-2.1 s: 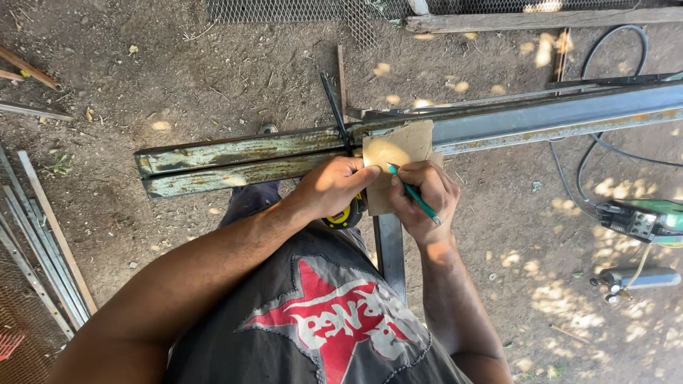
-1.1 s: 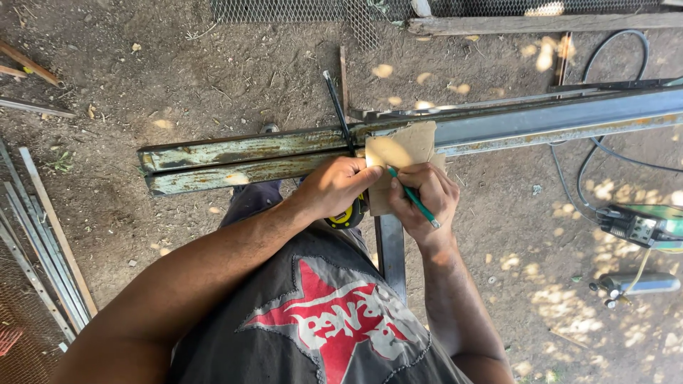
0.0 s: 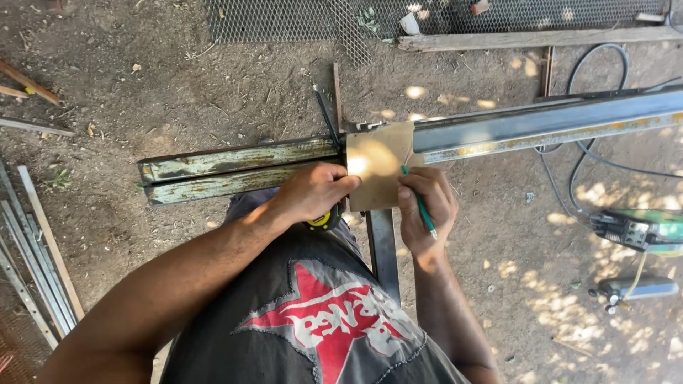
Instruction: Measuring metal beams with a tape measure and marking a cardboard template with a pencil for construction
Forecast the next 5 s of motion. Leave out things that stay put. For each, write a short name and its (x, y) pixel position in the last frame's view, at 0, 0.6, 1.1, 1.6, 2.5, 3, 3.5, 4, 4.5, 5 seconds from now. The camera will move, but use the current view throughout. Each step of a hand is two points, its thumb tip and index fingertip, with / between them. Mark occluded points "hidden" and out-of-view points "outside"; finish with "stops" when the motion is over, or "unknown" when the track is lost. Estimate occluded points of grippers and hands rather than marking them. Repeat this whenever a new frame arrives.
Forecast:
green pencil: (419, 203) (420, 190) (411, 187) (404, 188) (422, 175) (430, 178) (427, 176) (438, 180) (428, 182) (430, 183)
left hand: (357, 177)/(341, 199) (362, 172)/(339, 191) (366, 170)/(345, 191) (370, 168)/(345, 190) stops
right hand: (403, 184)/(404, 176) (401, 172)/(401, 170) (397, 172)/(401, 172) (387, 172)/(393, 176) (409, 159)/(413, 166) (414, 156)/(417, 164) (413, 157)/(416, 165) (423, 158)/(422, 152) (409, 166)/(411, 165) (409, 168)/(411, 168)

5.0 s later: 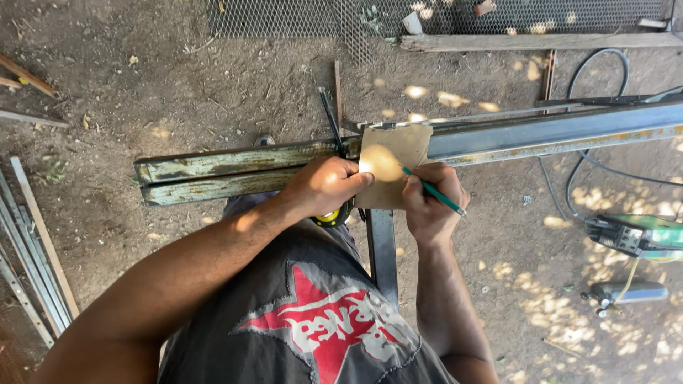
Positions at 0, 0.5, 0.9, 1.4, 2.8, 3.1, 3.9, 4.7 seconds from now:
green pencil: (433, 191) (408, 191) (411, 192) (432, 189) (416, 190) (417, 191) (434, 186) (416, 196)
right hand: (412, 175)/(414, 175) (389, 176)/(392, 177) (395, 175)/(397, 176) (415, 173)/(416, 174) (399, 177)/(403, 179) (398, 176)/(401, 179) (420, 169)/(422, 174) (398, 180)/(403, 183)

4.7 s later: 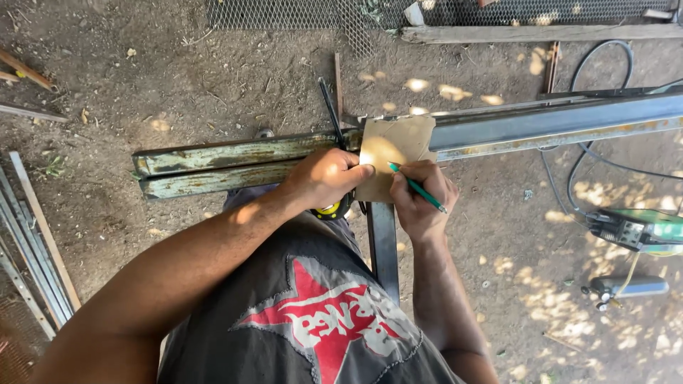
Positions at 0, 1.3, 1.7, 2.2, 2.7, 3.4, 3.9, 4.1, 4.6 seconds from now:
brown cardboard piece: (395, 157) (393, 158) (394, 159) (398, 164) (302, 180) (183, 176) (221, 160) (199, 170) outside
green pencil: (417, 188) (442, 177) (444, 178) (496, 192) (465, 223) (253, 185) (281, 157) (265, 156) outside
yellow and black tape measure: (332, 208) (331, 209) (332, 209) (331, 210) (241, 233) (85, 243) (129, 164) (121, 159) outside
left hand: (366, 168)/(342, 185) (370, 165)/(347, 185) (370, 165)/(346, 186) (367, 170)/(343, 188) (279, 188)/(273, 178) (135, 204)/(134, 214) (163, 138)/(164, 125) (150, 138)/(159, 136) outside
right hand: (400, 172)/(405, 175) (426, 158)/(426, 167) (429, 158)/(429, 167) (491, 173)/(470, 182) (457, 210)/(436, 216) (265, 197)/(263, 184) (270, 179)/(284, 167) (246, 182)/(268, 161) outside

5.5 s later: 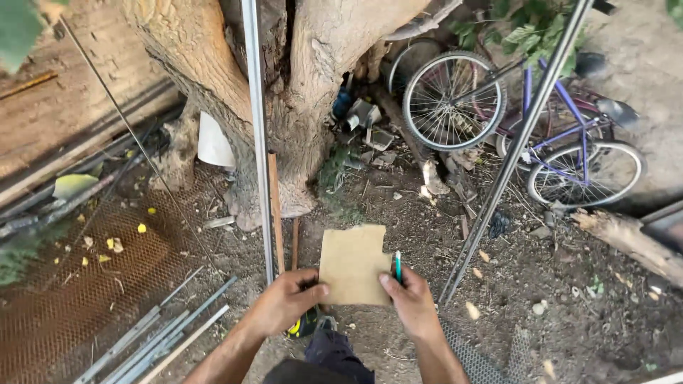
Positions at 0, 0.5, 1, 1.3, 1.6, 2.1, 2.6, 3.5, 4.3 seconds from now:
brown cardboard piece: (354, 266) (369, 197) (332, 108) (300, 29) (289, 16) (287, 20) (287, 20) (289, 25) hidden
green pencil: (398, 268) (408, 211) (359, 139) (307, 58) (285, 43) (312, 111) (305, 142) (292, 18) hidden
yellow and black tape measure: (303, 322) (326, 240) (279, 205) (262, 199) (267, 189) (275, 181) (274, 154) (293, 98) (379, 217)
left hand: (329, 292)/(330, 301) (347, 206)/(348, 221) (294, 172)/(305, 173) (275, 164)/(288, 172) (279, 161)/(289, 166) (289, 148)/(298, 160) (281, 127)/(286, 142) (300, 68)/(289, 45) (399, 195)/(409, 201)
right hand: (384, 282)/(382, 289) (398, 221)/(391, 222) (350, 135)/(354, 142) (308, 54)/(315, 52) (286, 51)/(295, 36) (321, 117)/(319, 119) (312, 148)/(305, 141) (295, 28)/(295, 23) (369, 219)/(388, 211)

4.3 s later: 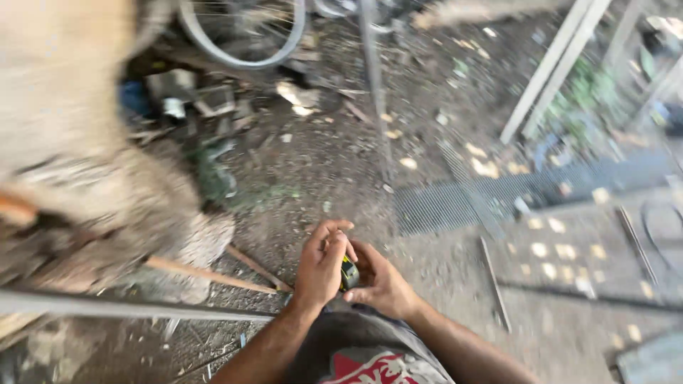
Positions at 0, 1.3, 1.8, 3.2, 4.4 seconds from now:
brown cardboard piece: hidden hidden hidden (82, 183) (1, 172)
green pencil: hidden hidden hidden (199, 153) (126, 190)
yellow and black tape measure: (348, 274) (451, 319) (212, 302) (185, 256) (124, 231)
left hand: (342, 235)/(351, 227) (441, 288)/(455, 289) (165, 273)/(189, 263) (146, 237)/(165, 236) (72, 218)/(83, 219)
right hand: (349, 298)/(340, 245) (487, 355)/(472, 338) (293, 290)/(291, 278) (213, 144)/(229, 131) (151, 188)/(150, 178)

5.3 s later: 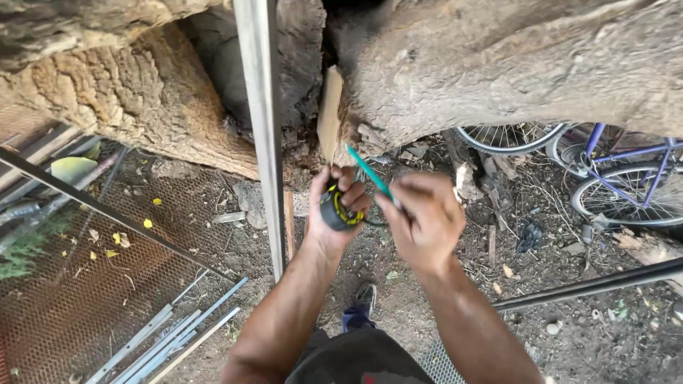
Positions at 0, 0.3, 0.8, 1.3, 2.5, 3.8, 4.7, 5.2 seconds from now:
green pencil: (371, 176) (333, 101) (333, 68) (325, 74) hidden hidden hidden hidden
yellow and black tape measure: (341, 207) (340, 196) (339, 198) (339, 185) outside outside outside outside
left hand: (330, 170)/(337, 178) (330, 158)/(339, 164) (331, 159)/(338, 164) (329, 145)/(338, 150) outside outside outside outside
right hand: (376, 198)/(392, 187) (338, 111)/(347, 111) (333, 81)/(344, 80) (324, 76)/(332, 70) outside outside outside outside

